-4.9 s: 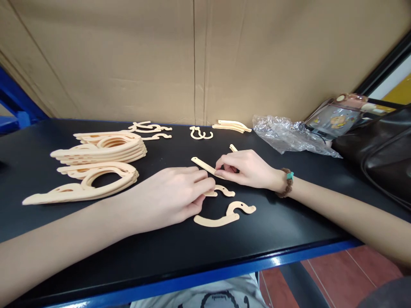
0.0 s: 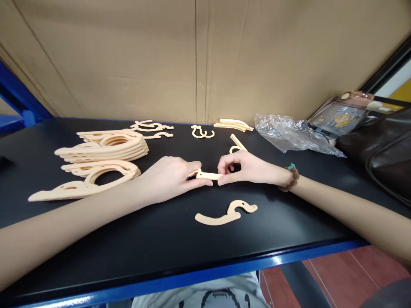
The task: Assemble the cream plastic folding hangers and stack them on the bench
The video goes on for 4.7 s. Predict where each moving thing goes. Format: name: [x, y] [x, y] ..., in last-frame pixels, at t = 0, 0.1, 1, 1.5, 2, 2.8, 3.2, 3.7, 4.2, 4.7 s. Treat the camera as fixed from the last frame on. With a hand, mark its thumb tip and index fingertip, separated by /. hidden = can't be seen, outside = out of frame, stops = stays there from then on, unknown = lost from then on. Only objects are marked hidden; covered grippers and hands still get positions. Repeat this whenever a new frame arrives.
cream plastic folding hanger: [217, 176] [217, 175] [215, 178] [215, 178] [216, 180] [218, 185] [220, 186] [217, 181] [219, 171] [218, 175]
curved cream hanger extension arm: [192, 174] [192, 174] [191, 178] [191, 179] hidden hidden [144, 171] [156, 163] [189, 150] [205, 147]
left hand: [209, 182]/[186, 180] [208, 180]/[186, 179] [210, 184]/[182, 186] [209, 183]/[184, 183] [210, 187]/[195, 175] [210, 193]/[197, 180] [213, 196]/[201, 182] [206, 183]/[207, 172] [191, 158]/[200, 156] [193, 162]/[206, 153]
right hand: [218, 185]/[224, 181] [217, 184]/[224, 180] [215, 184]/[220, 182] [216, 183]/[219, 181] [220, 187]/[221, 183] [223, 189]/[223, 187] [223, 192]/[224, 190] [219, 187]/[224, 183] [216, 177]/[227, 174] [215, 182]/[228, 177]

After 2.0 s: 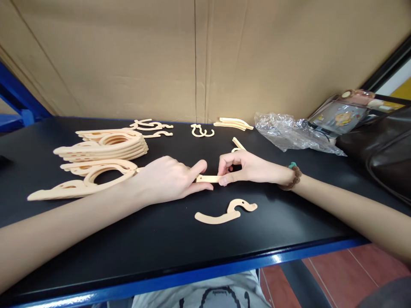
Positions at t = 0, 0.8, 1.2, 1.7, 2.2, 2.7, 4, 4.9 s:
cream plastic folding hanger: [216, 179] [218, 184] [219, 185] [217, 180] [219, 170] [217, 174] [219, 174] [222, 177]
curved cream hanger extension arm: hidden hidden [143, 170] [155, 162] [188, 149] [204, 145] [218, 154] [222, 156]
left hand: [210, 186]/[195, 174] [210, 192]/[196, 179] [212, 195]/[200, 181] [206, 182]/[207, 171] [191, 157]/[200, 154] [193, 161]/[205, 152] [197, 161]/[197, 178] [197, 173]/[194, 177]
right hand: [220, 186]/[221, 182] [222, 188]/[223, 186] [223, 191]/[224, 189] [219, 186]/[223, 182] [215, 176]/[227, 173] [215, 181]/[227, 176] [216, 181]/[229, 177] [216, 181]/[228, 179]

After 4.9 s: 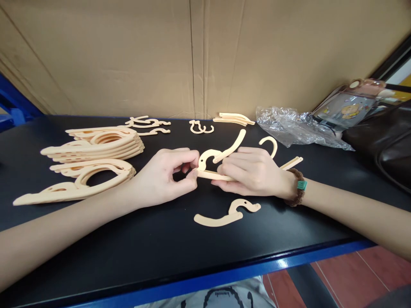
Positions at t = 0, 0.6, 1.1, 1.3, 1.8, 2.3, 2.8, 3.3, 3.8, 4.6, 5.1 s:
cream plastic folding hanger: [222, 177] [221, 178] [221, 177] [221, 177] [220, 177] [220, 177] [221, 176] [220, 178] [225, 174] [213, 154] [213, 155]
curved cream hanger extension arm: [222, 154] [221, 155] [221, 155] [221, 155] [222, 155] [222, 154] [223, 153] [221, 156] [211, 161] [246, 153] [246, 160]
left hand: [194, 172]/[191, 177] [196, 173]/[188, 179] [190, 169]/[191, 179] [192, 168]/[190, 178] [191, 159]/[191, 179] [196, 169]/[191, 180] [197, 172]/[193, 179] [197, 178]/[190, 185] [195, 169]/[189, 177] [204, 180]/[212, 169] [203, 177]/[208, 174]
right hand: [215, 181]/[229, 179] [213, 183]/[223, 177] [214, 181]/[227, 177] [214, 182]/[227, 177] [214, 182]/[227, 177] [214, 182]/[228, 176] [213, 182]/[227, 175] [212, 185]/[225, 177] [214, 180]/[219, 162] [222, 174]/[230, 159] [222, 178]/[232, 168]

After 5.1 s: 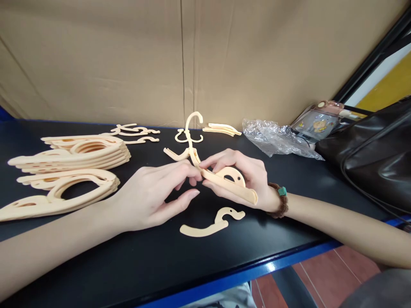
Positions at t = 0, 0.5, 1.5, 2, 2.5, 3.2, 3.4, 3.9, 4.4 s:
cream plastic folding hanger: [200, 168] [203, 151] [199, 144] [183, 155] [173, 156] [167, 156] [171, 170] [179, 198] [186, 198]
curved cream hanger extension arm: [229, 172] [241, 168] [240, 158] [214, 178] [208, 168] [198, 155] [195, 151] hidden hidden
curved cream hanger extension arm: [215, 226] [215, 226] [215, 226] [215, 226] [215, 226] [204, 236] [208, 212] [211, 208] [227, 194]
left hand: [190, 188]/[195, 185] [178, 169]/[176, 160] [181, 153]/[190, 158] [164, 135]/[176, 143] [169, 157]/[176, 151] [170, 160]/[168, 163] [170, 162]/[171, 170] [180, 184]/[184, 192] [184, 202]/[191, 206]
right hand: [208, 189]/[217, 180] [213, 182]/[225, 174] [213, 171]/[229, 166] [204, 184]/[207, 179] [216, 166]/[204, 170] [200, 248]/[218, 229] [204, 222]/[217, 216] [206, 196]/[216, 184] [223, 190]/[229, 202]

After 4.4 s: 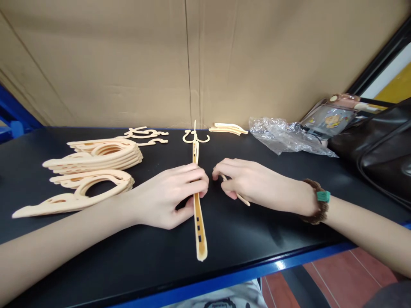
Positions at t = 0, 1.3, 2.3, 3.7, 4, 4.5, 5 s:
cream plastic folding hanger: [196, 195] [190, 169] [175, 165] [176, 183] stops
curved cream hanger extension arm: [235, 192] [226, 172] [236, 170] [246, 176] [243, 175] [244, 177] [246, 177]
left hand: [194, 199]/[201, 202] [207, 195]/[204, 193] [213, 199]/[214, 190] [237, 187]/[222, 190] [236, 184]/[222, 188] [235, 182]/[221, 186] [237, 182]/[230, 174]
right hand: [231, 188]/[237, 199] [235, 172]/[236, 175] [241, 170]/[245, 172] [248, 181]/[241, 178] [248, 177]/[246, 177] [248, 183]/[249, 184] [251, 181]/[250, 182]

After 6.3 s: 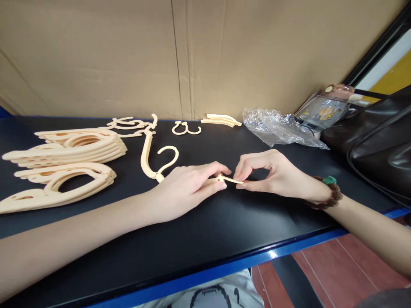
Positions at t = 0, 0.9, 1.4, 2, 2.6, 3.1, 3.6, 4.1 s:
curved cream hanger extension arm: [235, 181] [235, 184] [234, 187] [241, 177] [242, 169] [243, 165] [242, 166] [242, 159]
left hand: [224, 182]/[226, 180] [228, 183]/[231, 186] [229, 183]/[231, 190] [223, 184]/[229, 180] [219, 177]/[200, 185] [218, 175]/[203, 182] [218, 176]/[203, 184] [217, 179]/[203, 184]
right hand: [237, 188]/[241, 189] [239, 188]/[242, 192] [243, 185]/[241, 195] [233, 194]/[231, 177] [241, 164]/[247, 176] [244, 167]/[252, 174] [243, 169]/[247, 174] [245, 156]/[247, 165]

